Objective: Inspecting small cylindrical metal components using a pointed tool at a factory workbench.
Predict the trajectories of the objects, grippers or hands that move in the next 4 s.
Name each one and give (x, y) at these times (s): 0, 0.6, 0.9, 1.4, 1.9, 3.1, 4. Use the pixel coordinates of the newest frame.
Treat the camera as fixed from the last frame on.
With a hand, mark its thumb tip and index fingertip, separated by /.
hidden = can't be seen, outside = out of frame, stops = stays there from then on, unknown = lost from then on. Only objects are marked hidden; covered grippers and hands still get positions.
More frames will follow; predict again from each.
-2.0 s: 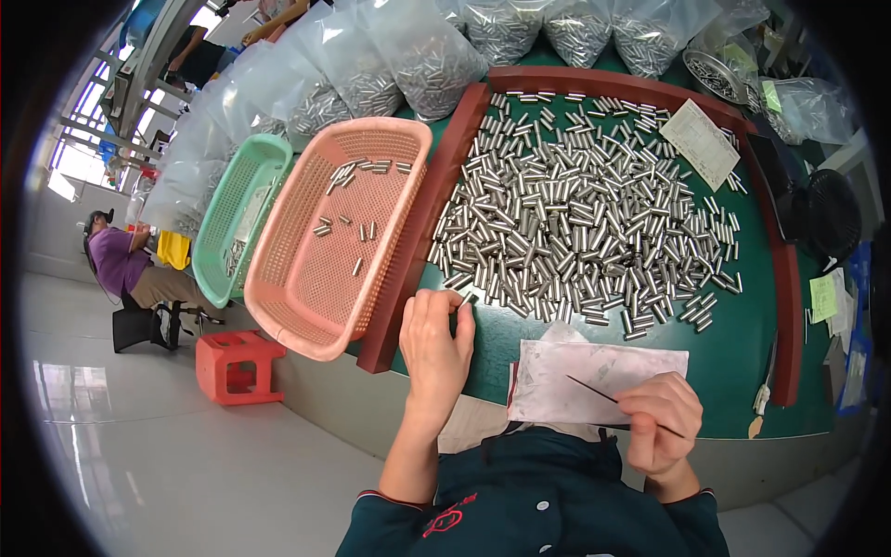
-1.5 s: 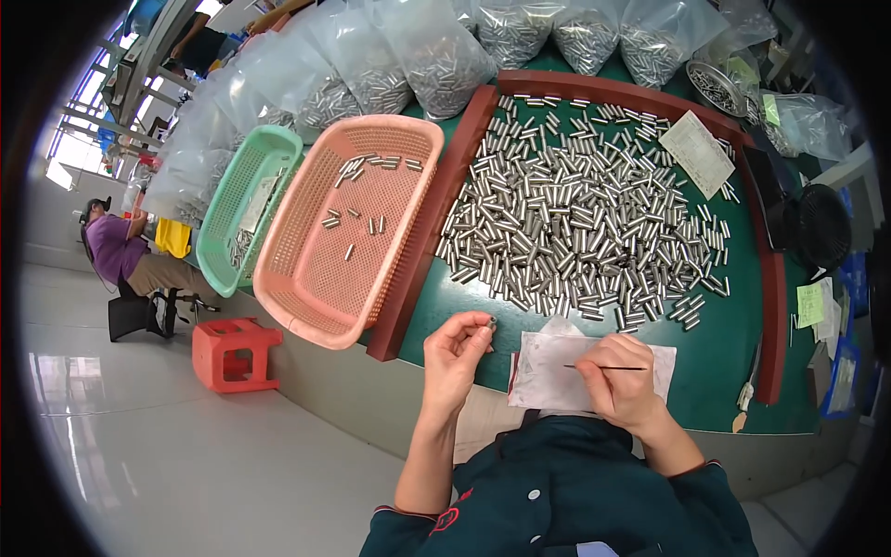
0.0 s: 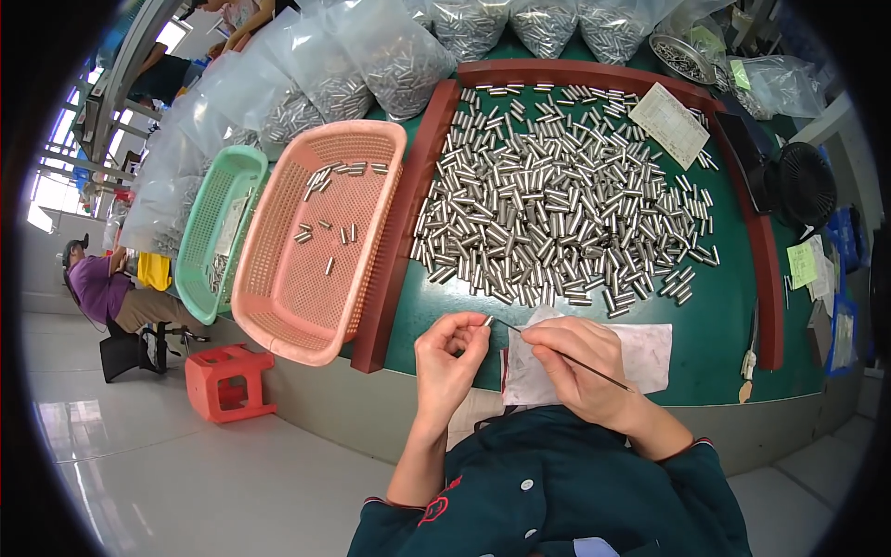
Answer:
thin dark pointed tool: (564, 355) (554, 352) (539, 368) (574, 361) (561, 362) (564, 364) (571, 364)
small silver metal cylinder: (487, 322) (490, 323) (505, 331) (474, 320) (478, 321) (465, 315) (453, 313)
left hand: (480, 331)/(478, 321) (481, 332)/(481, 323) (498, 339)/(495, 325) (458, 319)/(470, 308) (464, 320)/(476, 311) (454, 319)/(462, 310) (436, 310)/(463, 304)
right hand: (533, 348)/(532, 338) (524, 347)/(523, 338) (515, 356)/(515, 341) (538, 352)/(541, 342) (529, 355)/(531, 344) (534, 358)/(533, 346) (541, 358)/(541, 346)

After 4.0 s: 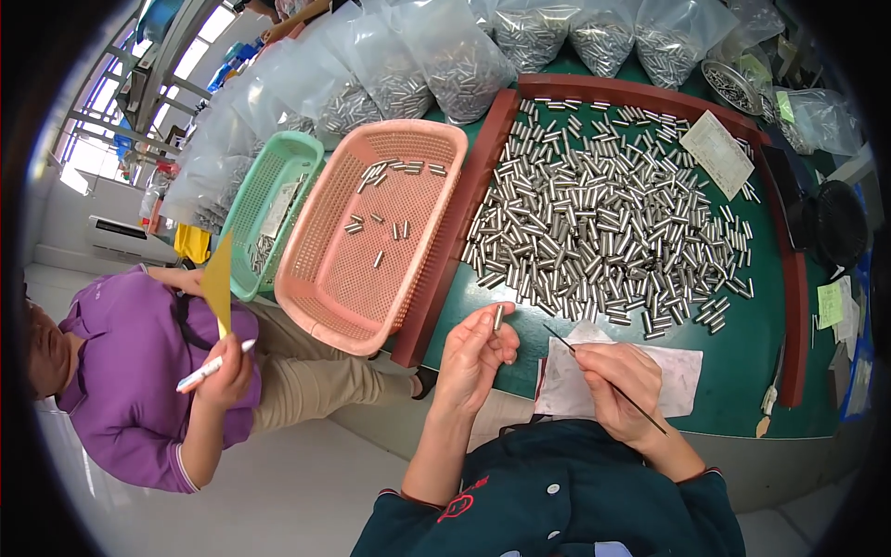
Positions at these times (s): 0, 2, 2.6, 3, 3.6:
small silver metal cylinder: (498, 317) (500, 315) (498, 317) (500, 320) (441, 379)
left hand: (482, 313)/(507, 310) (495, 323)/(499, 306) (499, 326)/(490, 317) (501, 329)/(497, 313) (435, 382)/(440, 372)

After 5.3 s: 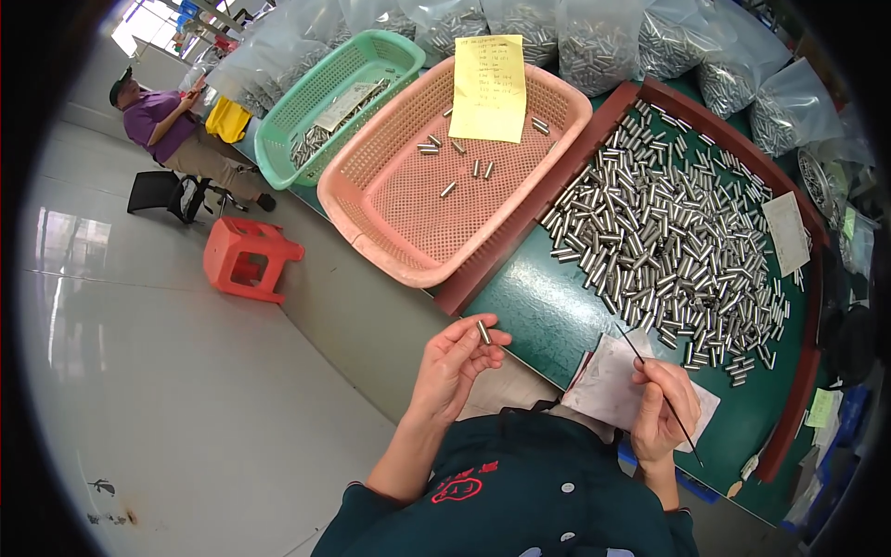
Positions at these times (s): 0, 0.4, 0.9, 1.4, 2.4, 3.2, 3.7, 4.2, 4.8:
small silver metal cylinder: (483, 333) (483, 333) (502, 317) (499, 304) (479, 175) stops
small silver metal cylinder: (568, 258) (568, 258) (568, 258) (568, 258) (570, 258) (561, 288) (555, 307) (563, 312) (571, 330)
left hand: (470, 329)/(490, 318) (467, 329)/(480, 324) (490, 322)/(490, 317) (491, 312)/(494, 310) (557, 273)/(560, 266) (557, 296)/(558, 277) (543, 301)/(544, 291) (556, 312)/(560, 302) (569, 336)/(571, 325)
right hand: (644, 377)/(644, 367) (643, 379)/(643, 367) (643, 380)/(644, 368) (640, 382)/(644, 371) (636, 381)/(646, 370) (639, 380)/(645, 368) (636, 379)/(646, 368) (633, 387)/(642, 375) (625, 382)/(630, 375)

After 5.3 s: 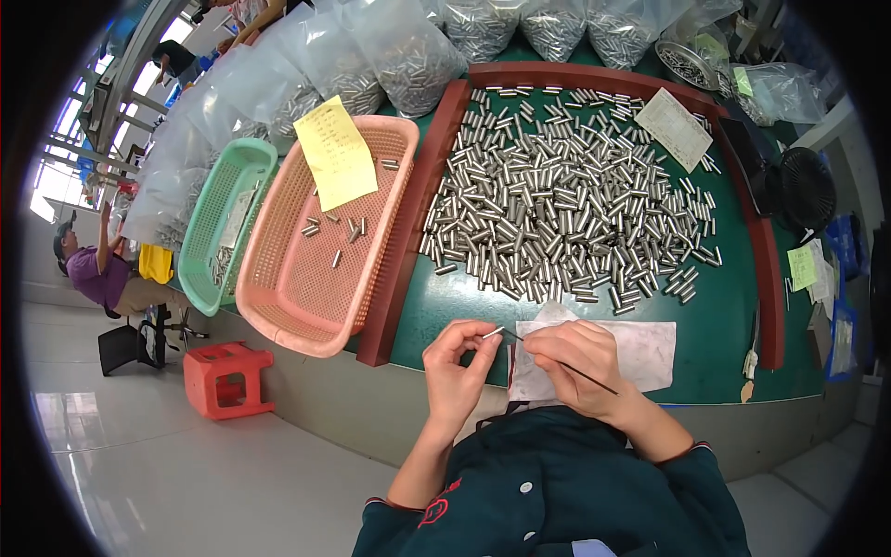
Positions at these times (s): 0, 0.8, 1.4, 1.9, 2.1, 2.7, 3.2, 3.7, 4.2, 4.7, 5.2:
thin dark pointed tool: (560, 362) (524, 362) (514, 367) (530, 379) (530, 368) stops
small silver metal cylinder: (493, 333) (458, 328) (462, 327) (448, 330) (446, 326) (443, 329) (448, 330) (449, 330) (455, 329) (427, 335) (430, 339)
left hand: (491, 339)/(486, 330) (443, 328)/(451, 324) (449, 329)/(452, 326) (435, 328)/(439, 328) (430, 325)/(435, 326) (431, 332)/(433, 326) (437, 336)/(435, 324) (441, 335)/(437, 322) (449, 334)/(445, 322) (411, 335)/(422, 328) (416, 335)/(428, 333)
right hand: (530, 358)/(530, 348) (493, 358)/(490, 346) (486, 366)/(482, 349) (493, 380)/(489, 363) (500, 365)/(495, 351) stops

